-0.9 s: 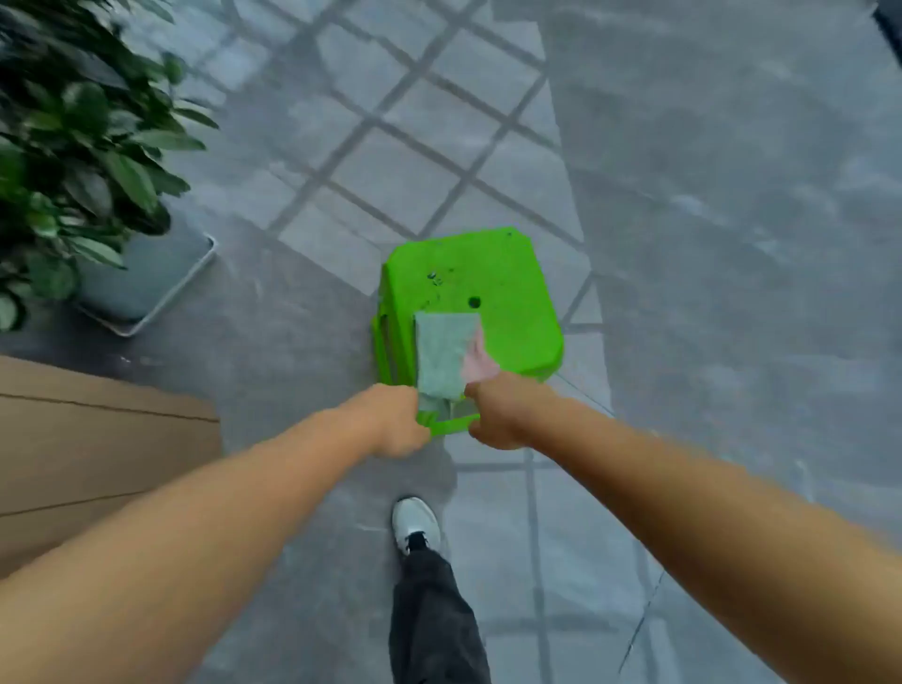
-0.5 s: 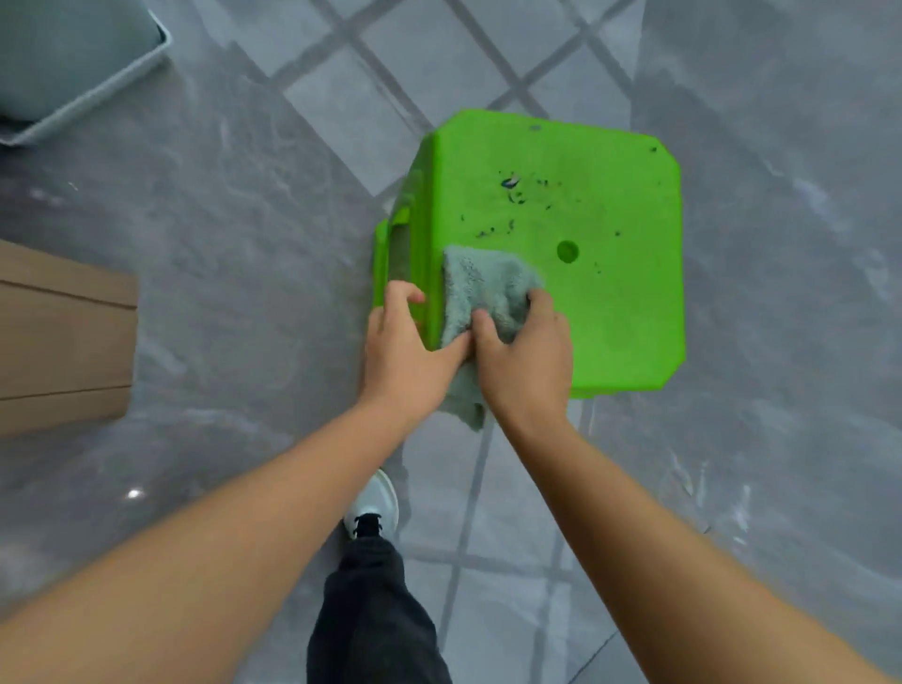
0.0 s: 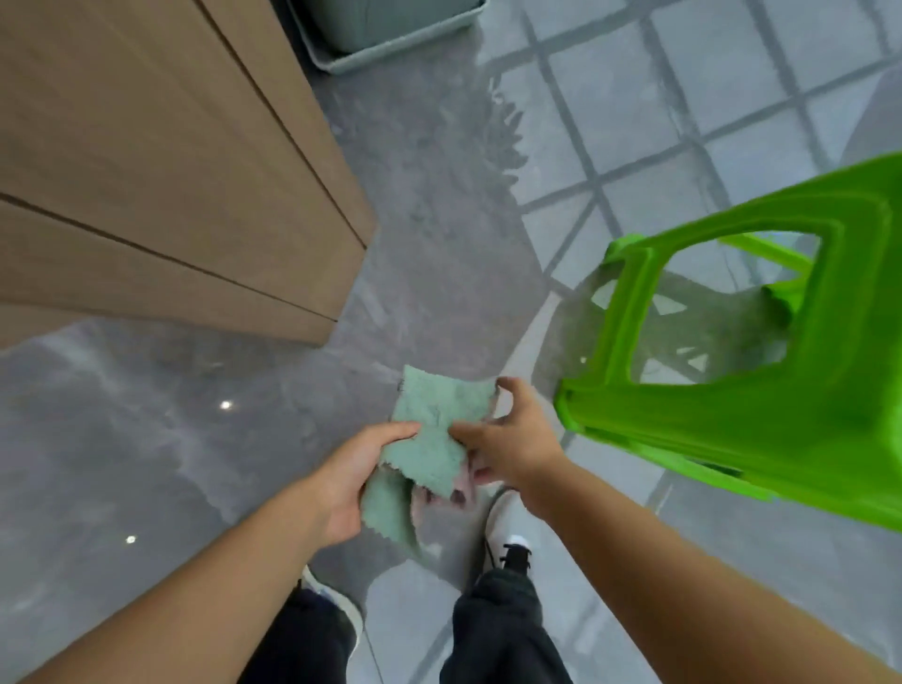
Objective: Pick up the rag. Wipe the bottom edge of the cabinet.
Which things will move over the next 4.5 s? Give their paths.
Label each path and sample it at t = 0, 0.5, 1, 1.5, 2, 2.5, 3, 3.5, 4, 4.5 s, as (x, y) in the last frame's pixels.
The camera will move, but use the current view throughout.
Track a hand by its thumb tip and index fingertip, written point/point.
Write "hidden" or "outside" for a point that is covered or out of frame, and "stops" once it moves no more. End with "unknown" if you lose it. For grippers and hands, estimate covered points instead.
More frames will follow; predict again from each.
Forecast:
green and pink rag: (430, 448) (363, 331) (387, 270) (347, 367) (357, 323) (421, 225) (343, 373) (352, 329) (313, 378) (140, 335)
left hand: (427, 437)/(442, 457) (347, 361)/(333, 367) (354, 423)/(272, 400) (350, 428)/(279, 400) (350, 427)/(276, 398) (350, 426)/(273, 398) (351, 427)/(274, 398) (354, 427)/(271, 401) (334, 433)/(249, 420) (339, 434)/(256, 419)
right hand: (452, 430)/(485, 387) (383, 330)/(375, 295) (380, 302)/(374, 262) (355, 397)/(334, 369) (354, 362)/(347, 323) (403, 246)/(414, 212) (367, 386)/(342, 373) (351, 375)/(346, 327) (302, 428)/(325, 380) (125, 376)/(131, 326)

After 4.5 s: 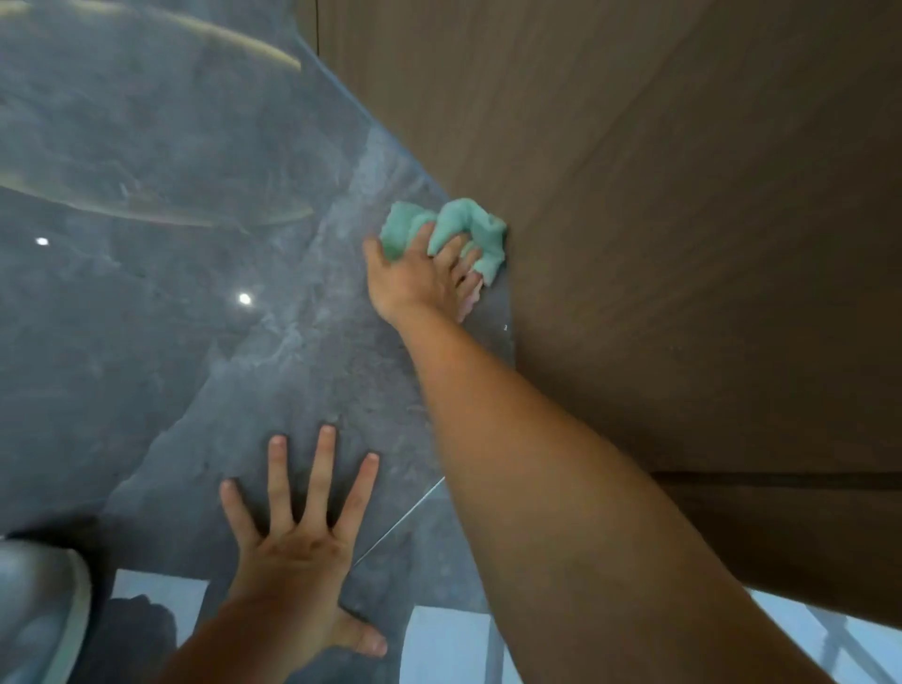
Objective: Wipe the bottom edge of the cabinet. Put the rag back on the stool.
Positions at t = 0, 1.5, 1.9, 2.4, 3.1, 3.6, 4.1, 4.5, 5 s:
green and pink rag: (448, 243) (453, 292) (489, 552) (589, 571) (508, 593) outside outside hidden hidden
left hand: (395, 658)/(359, 452) (387, 648)/(362, 447) (392, 645)/(365, 449) (410, 566)/(364, 443) (413, 547)/(374, 444) outside outside unknown
right hand: (376, 235)/(444, 226) (411, 317)/(439, 275) (472, 625)/(470, 555) (522, 583)/(570, 532) (459, 662)/(483, 563) outside unknown

